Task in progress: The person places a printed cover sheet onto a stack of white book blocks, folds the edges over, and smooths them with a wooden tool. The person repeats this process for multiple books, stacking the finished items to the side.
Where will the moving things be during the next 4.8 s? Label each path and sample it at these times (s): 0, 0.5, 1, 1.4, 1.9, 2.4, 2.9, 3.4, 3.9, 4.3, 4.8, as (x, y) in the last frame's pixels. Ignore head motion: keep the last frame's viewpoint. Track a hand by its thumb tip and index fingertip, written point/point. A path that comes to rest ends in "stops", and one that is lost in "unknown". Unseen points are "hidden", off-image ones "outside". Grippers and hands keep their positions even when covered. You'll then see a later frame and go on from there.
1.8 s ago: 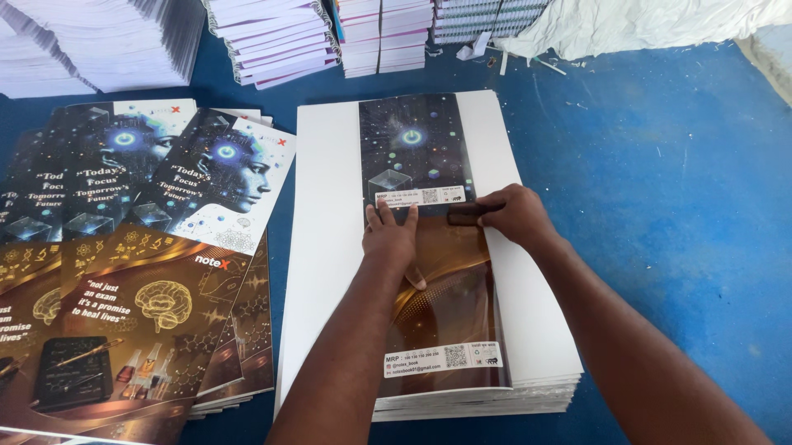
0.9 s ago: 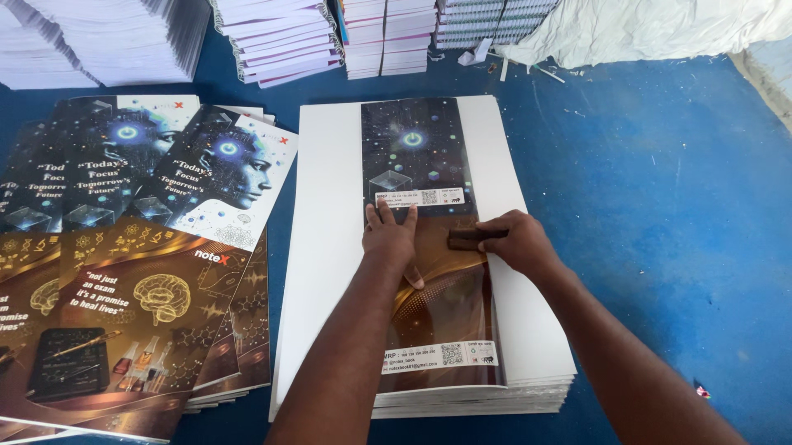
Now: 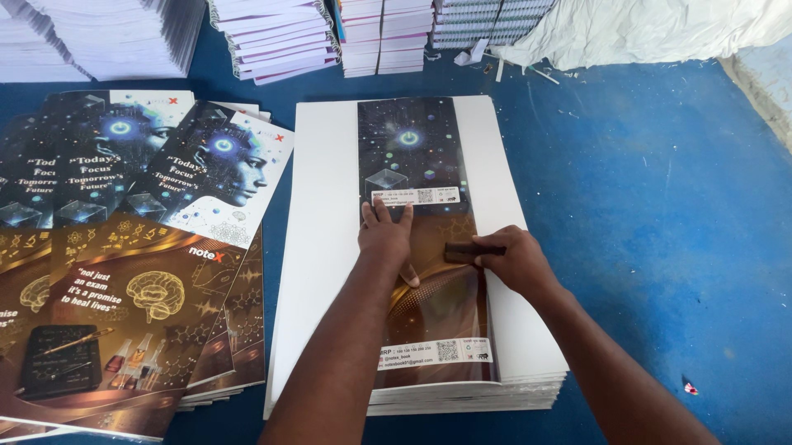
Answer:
brown wooden creasing tool: (470, 253) (470, 259) (471, 267) (470, 274) (470, 278) (471, 291) (471, 305) (472, 318) (478, 336) (482, 353) (483, 361)
right hand: (478, 261)/(475, 238) (478, 267)/(475, 245) (479, 274)/(474, 251) (479, 280)/(475, 259) (479, 286)/(475, 265) (480, 297)/(474, 276) (481, 310)/(473, 291) (482, 324)/(473, 305) (486, 342)/(474, 321) (490, 356)/(476, 333) (497, 364)/(480, 340)

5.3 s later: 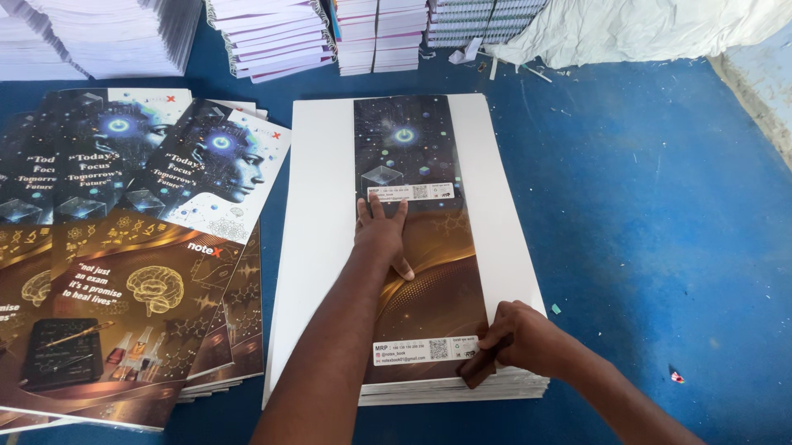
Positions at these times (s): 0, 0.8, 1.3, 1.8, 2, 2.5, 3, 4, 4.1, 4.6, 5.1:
brown wooden creasing tool: (481, 365) (501, 341) (530, 270) (558, 254) (559, 261) (549, 262) stops
right hand: (496, 360)/(482, 344) (510, 346)/(509, 336) (529, 265)/(526, 262) (564, 250)/(568, 239) (566, 255)/(574, 246) (561, 261)/(567, 245) (557, 241)/(564, 228) (474, 258)/(486, 243) (475, 257)/(486, 243) (476, 253)/(471, 248) (479, 247)/(474, 246)

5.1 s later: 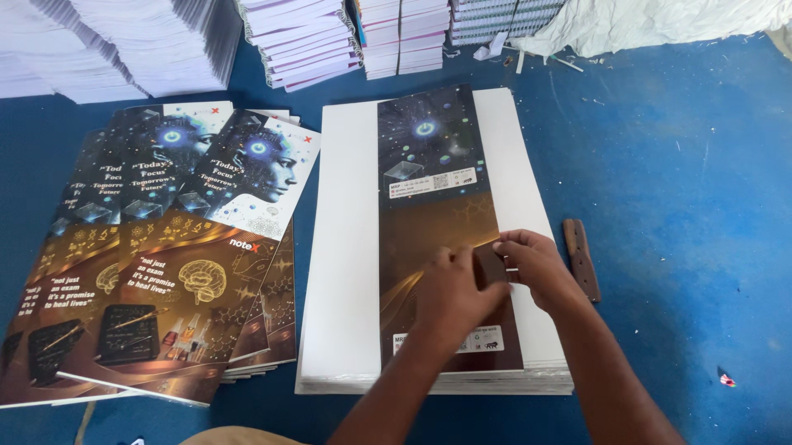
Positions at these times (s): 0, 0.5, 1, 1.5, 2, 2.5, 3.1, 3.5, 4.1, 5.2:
printed cover sheet with white back: (439, 225) (434, 222) (409, 220) (384, 217) (353, 219) (327, 212) (224, 206) (197, 212) (199, 226) (226, 227)
left hand: (501, 291)/(464, 252) (506, 298)/(453, 236) (448, 288)/(415, 248) (405, 286)/(384, 259) (348, 285)/(331, 254) (299, 290)/(276, 238) (195, 271)/(169, 218) (148, 286)/(138, 239) (184, 312)/(143, 287) (240, 299)/(187, 272)
right hand: (497, 244)/(492, 243) (494, 230)/(480, 231) (481, 246)/(478, 247) (476, 265)/(481, 259) stops

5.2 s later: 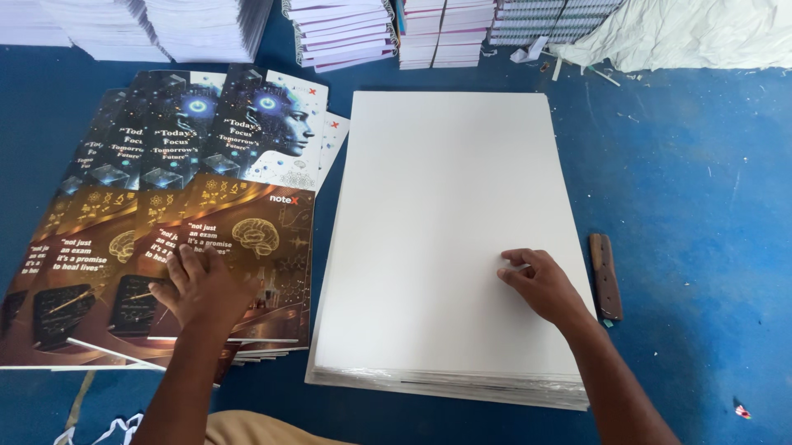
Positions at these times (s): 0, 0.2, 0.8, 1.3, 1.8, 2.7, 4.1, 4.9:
printed cover sheet with white back: (251, 203) (256, 202) (270, 191) stops
printed cover sheet with white back: (452, 224) (452, 224) (452, 224) (452, 224) (452, 224) (461, 220) (468, 221) (494, 218)
left hand: (256, 278)/(205, 245) (265, 276)/(212, 242) (286, 252)/(285, 258) (336, 254)/(330, 259) (361, 269)/(352, 248) (362, 269)/(354, 249) (355, 258)/(344, 246) (376, 255)/(365, 233)
right hand: (501, 271)/(506, 259) (503, 271)/(507, 259) (505, 269)/(508, 258) (511, 265)/(514, 255) (537, 261)/(543, 246) (558, 265)/(587, 264) (590, 247)/(597, 234) (628, 238)/(629, 223)

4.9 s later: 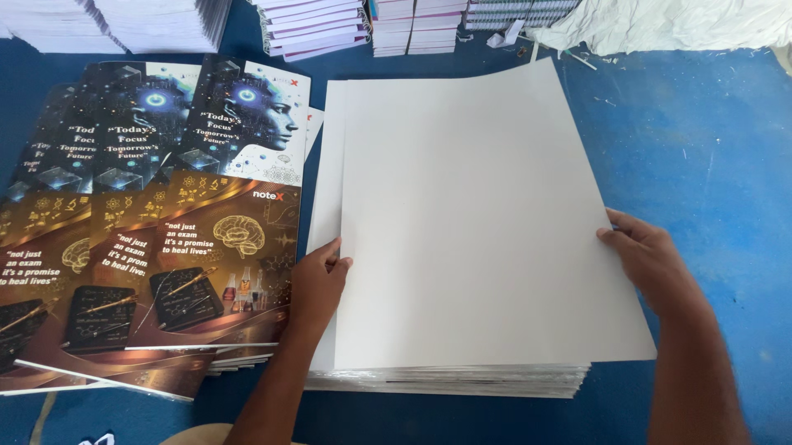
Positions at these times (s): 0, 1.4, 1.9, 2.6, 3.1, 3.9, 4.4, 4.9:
printed cover sheet with white back: (470, 216) (469, 216) (469, 217) (474, 202) (454, 197) (437, 196) (438, 192) (439, 200)
left hand: (350, 260)/(337, 237) (382, 258)/(373, 233) (385, 258)/(376, 234) (383, 263)/(372, 234) (377, 247)/(379, 251) (392, 247)/(387, 253) (388, 245)/(385, 255) (389, 249)/(369, 230)
right hand: (604, 233)/(603, 217) (553, 210)/(547, 176) (512, 223)/(535, 177) (443, 239)/(473, 184) (419, 246)/(448, 192) (404, 243)/(427, 197) (444, 204)/(465, 159) (443, 210)/(467, 165)

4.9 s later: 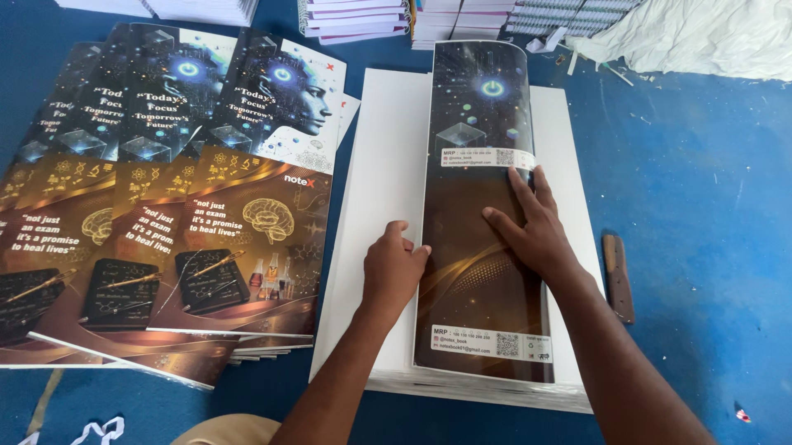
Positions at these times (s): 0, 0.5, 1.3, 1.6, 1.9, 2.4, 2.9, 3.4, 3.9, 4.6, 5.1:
printed cover sheet with white back: (481, 203) (481, 207) (480, 210) (479, 213) stops
left hand: (426, 248)/(405, 227) (423, 253)/(403, 224) (420, 256)/(408, 224) (419, 257)/(423, 227) (431, 261)/(433, 244) (466, 292)/(451, 214) (465, 291)/(460, 211) (462, 294)/(461, 201) (461, 295)/(461, 202) (462, 293)/(462, 202) (462, 293)/(468, 206)
right hand: (487, 214)/(513, 170) (483, 219)/(508, 173) (478, 221)/(502, 177) (477, 223)/(500, 180) (476, 222)/(499, 181) (474, 222)/(497, 183) (473, 224)/(495, 188) (473, 224)/(501, 186) (472, 225)/(502, 186) (519, 211)/(522, 194) (606, 249)/(612, 249)

